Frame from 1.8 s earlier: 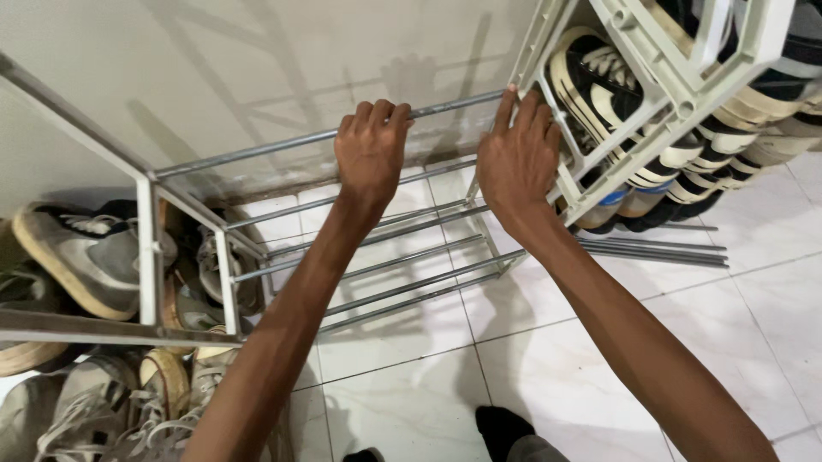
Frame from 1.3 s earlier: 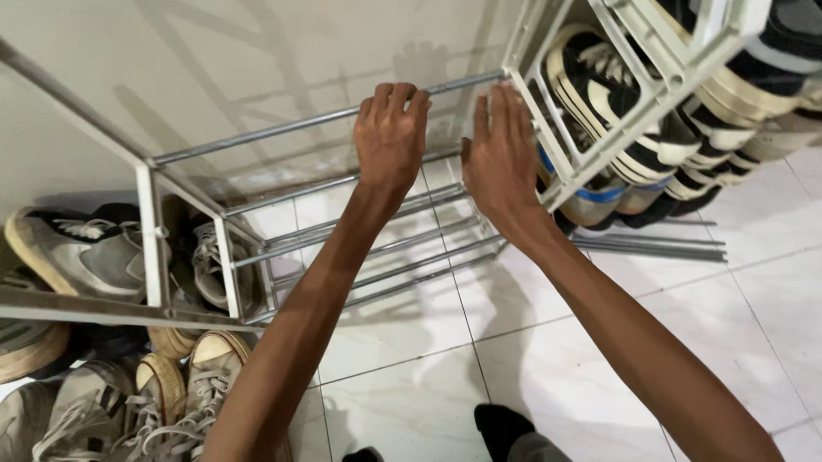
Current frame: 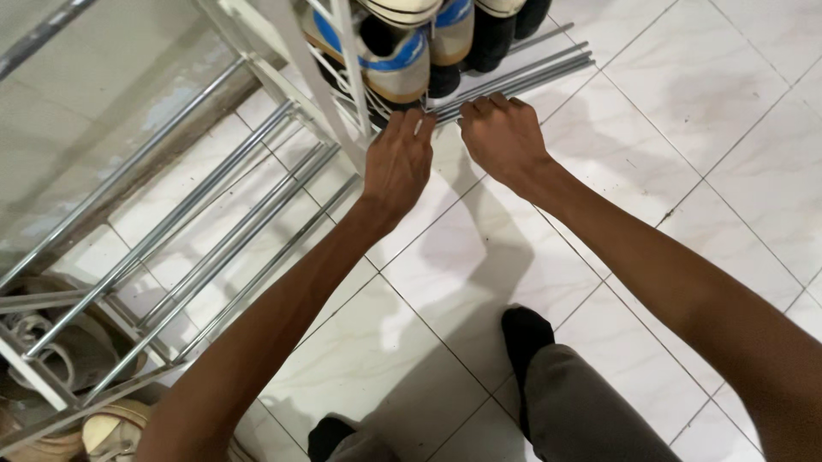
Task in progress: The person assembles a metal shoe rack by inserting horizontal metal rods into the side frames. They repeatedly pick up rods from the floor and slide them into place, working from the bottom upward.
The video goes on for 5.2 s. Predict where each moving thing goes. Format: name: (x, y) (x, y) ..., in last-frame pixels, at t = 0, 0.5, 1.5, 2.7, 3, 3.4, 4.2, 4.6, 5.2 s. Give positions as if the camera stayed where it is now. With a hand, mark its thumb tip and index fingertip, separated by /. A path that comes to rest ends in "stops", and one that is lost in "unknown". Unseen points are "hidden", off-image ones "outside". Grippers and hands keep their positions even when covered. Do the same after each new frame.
bundle of metal rods: (495, 90) (495, 90) (503, 93) (513, 145) (515, 160) (518, 165) (515, 165) (512, 170) (229, 381)
silver metal rod: hidden hidden hidden hidden hidden hidden (495, 159) (493, 164) (455, 167)
left hand: (424, 142)/(430, 121) (447, 140)/(449, 127) (441, 148)/(439, 115) (439, 200)/(446, 184) (436, 211)/(444, 197) (438, 217)/(446, 207) (425, 201)/(428, 185) (419, 205)/(422, 197) (382, 222)/(383, 199)
right hand: (470, 122)/(474, 122) (492, 139)/(491, 109) (469, 125)/(464, 82) (490, 171)/(478, 148) (490, 187)/(483, 166) (491, 187)/(484, 171) (484, 173)/(475, 168) (479, 173)/(472, 167) (452, 185)/(431, 178)

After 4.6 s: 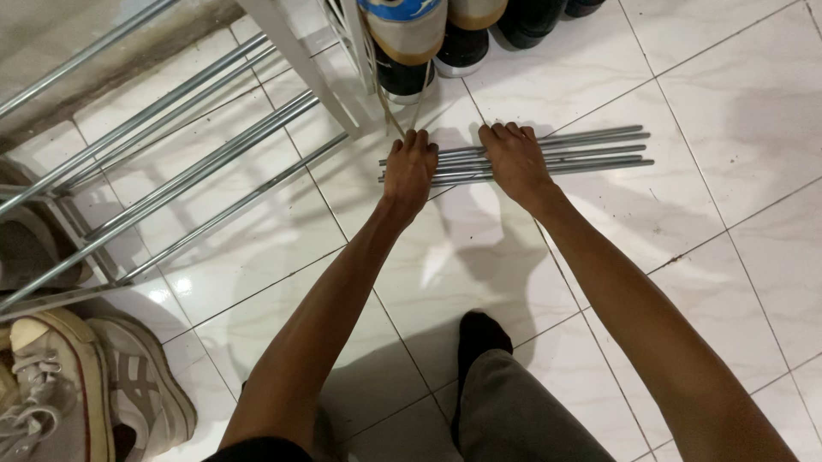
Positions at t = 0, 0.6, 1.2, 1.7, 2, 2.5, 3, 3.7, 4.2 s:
bundle of metal rods: (515, 158) (194, 251) stops
silver metal rod: (511, 145) (462, 136) (292, 139) (47, 131) outside outside outside outside outside
left hand: (418, 167)/(424, 159) (367, 173)/(374, 148) (180, 189)/(168, 153) outside outside outside outside outside outside
right hand: (492, 151)/(487, 142) (453, 155)/(433, 140) (271, 149)/(243, 141) outside outside outside outside outside outside

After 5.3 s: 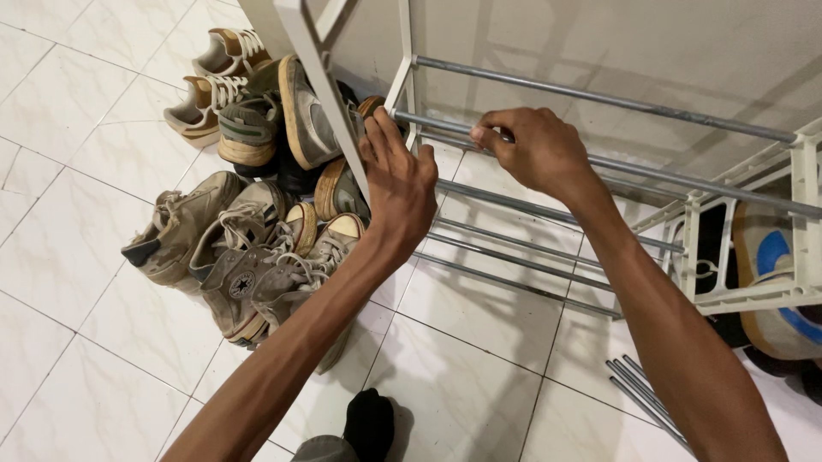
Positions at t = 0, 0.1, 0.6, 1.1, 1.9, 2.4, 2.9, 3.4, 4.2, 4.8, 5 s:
silver metal rod: (597, 160) (599, 157) (606, 160) (571, 157) (568, 162) (565, 154) (554, 155) (559, 152) (557, 148) (554, 146) (536, 155)
left hand: (408, 177)/(410, 164) (410, 168)/(411, 155) (434, 180)/(420, 163) (625, 190)/(656, 166) (677, 195)/(690, 187) (734, 209)/(756, 191) (706, 201)/(754, 193) (724, 198)/(748, 190) (720, 189)/(750, 181) (708, 188)/(743, 176) (692, 202)/(713, 201)
right hand: (468, 132)/(479, 140) (474, 133)/(485, 147) (477, 124)/(490, 126) (710, 206)/(725, 180) (717, 213)/(731, 194) (726, 240)/(755, 223) (706, 260)/(752, 235) (714, 257)/(754, 231) (730, 270)/(748, 255) (730, 270)/(752, 252) (731, 265)/(757, 246)

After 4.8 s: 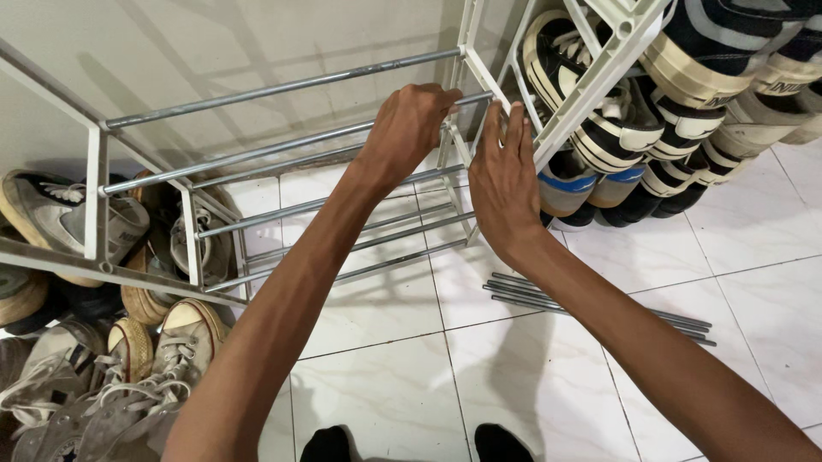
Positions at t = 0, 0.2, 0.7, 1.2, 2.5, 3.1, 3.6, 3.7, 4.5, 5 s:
silver metal rod: (299, 142) (294, 158) (296, 157) (291, 157) (291, 155) (292, 154) (291, 151) (291, 149) (294, 162) (294, 162)
left hand: (438, 117)/(456, 94) (440, 133)/(454, 123) (435, 130)/(453, 111) (430, 130)/(449, 108) (472, 105)/(488, 88) (468, 107)/(484, 91) (476, 109)/(484, 93) (478, 105)/(481, 90) (486, 229)/(482, 215) (479, 229)/(492, 213)
right hand: (496, 172)/(502, 149) (493, 168)/(501, 143) (494, 163)/(495, 118) (503, 160)/(495, 112) (500, 165)/(501, 121) (504, 166)/(502, 122) (495, 161)/(496, 121) (488, 168)/(496, 126) (492, 230)/(502, 211) (492, 227)/(499, 207)

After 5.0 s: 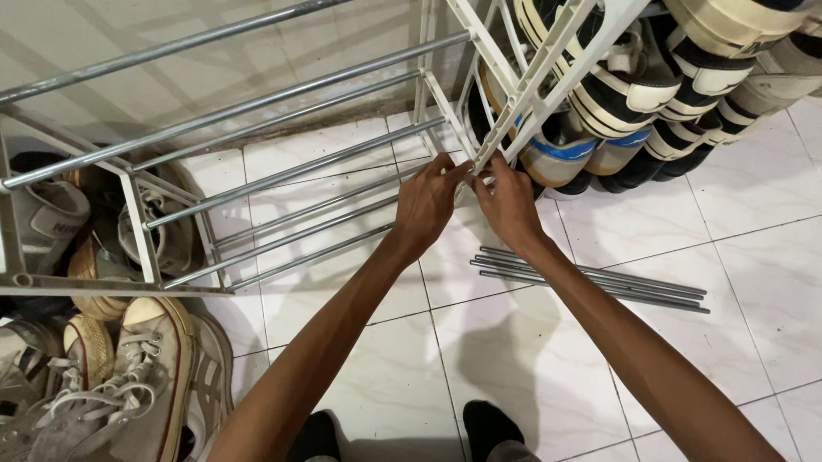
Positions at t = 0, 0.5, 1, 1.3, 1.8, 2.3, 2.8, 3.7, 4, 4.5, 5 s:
silver metal rod: (240, 110) (240, 110) (240, 110) (240, 110) (240, 110) (232, 95) (232, 99) (255, 80) stops
left hand: (455, 181)/(469, 163) (458, 170)/(462, 165) (459, 167)/(459, 163) (457, 167)/(458, 162) (444, 143)/(445, 129) (411, 33)/(412, 21) (410, 29)/(414, 29) (474, 180)/(475, 170) (499, 232)/(500, 221) (497, 257)/(502, 253) (494, 255)/(500, 253)
right hand: (470, 179)/(478, 157) (468, 176)/(475, 165) (474, 181)/(476, 165) (469, 187)/(477, 161) (458, 152)/(481, 100) (460, 70)/(484, 33) (470, 73)/(476, 43) (501, 185)/(506, 179) (538, 242)/(537, 237) (565, 269)/(560, 257) (569, 265)/(564, 259)

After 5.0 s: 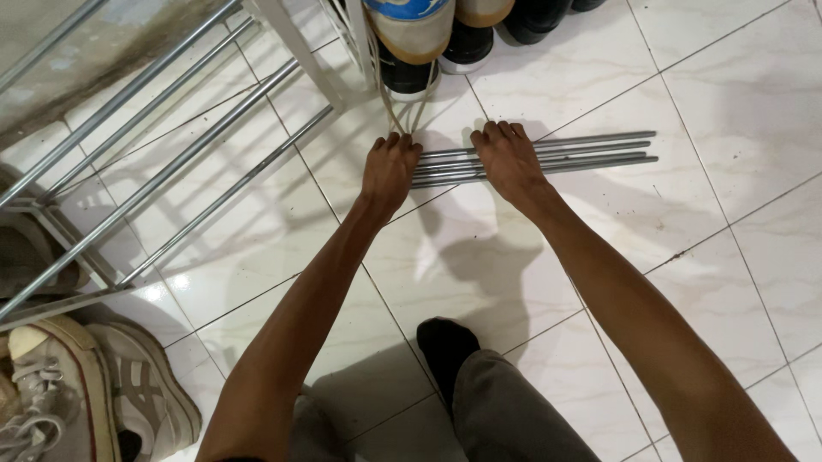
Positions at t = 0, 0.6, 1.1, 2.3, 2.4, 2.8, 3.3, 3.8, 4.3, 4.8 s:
silver metal rod: (527, 145) (407, 147) (30, 230) outside outside outside outside outside outside outside
left hand: (406, 159)/(412, 156) (283, 161)/(280, 146) outside outside outside outside outside outside outside (43, 75)/outside
right hand: (490, 150)/(483, 145) (330, 152)/(348, 146) (7, 217)/(41, 200) outside outside outside outside outside outside outside

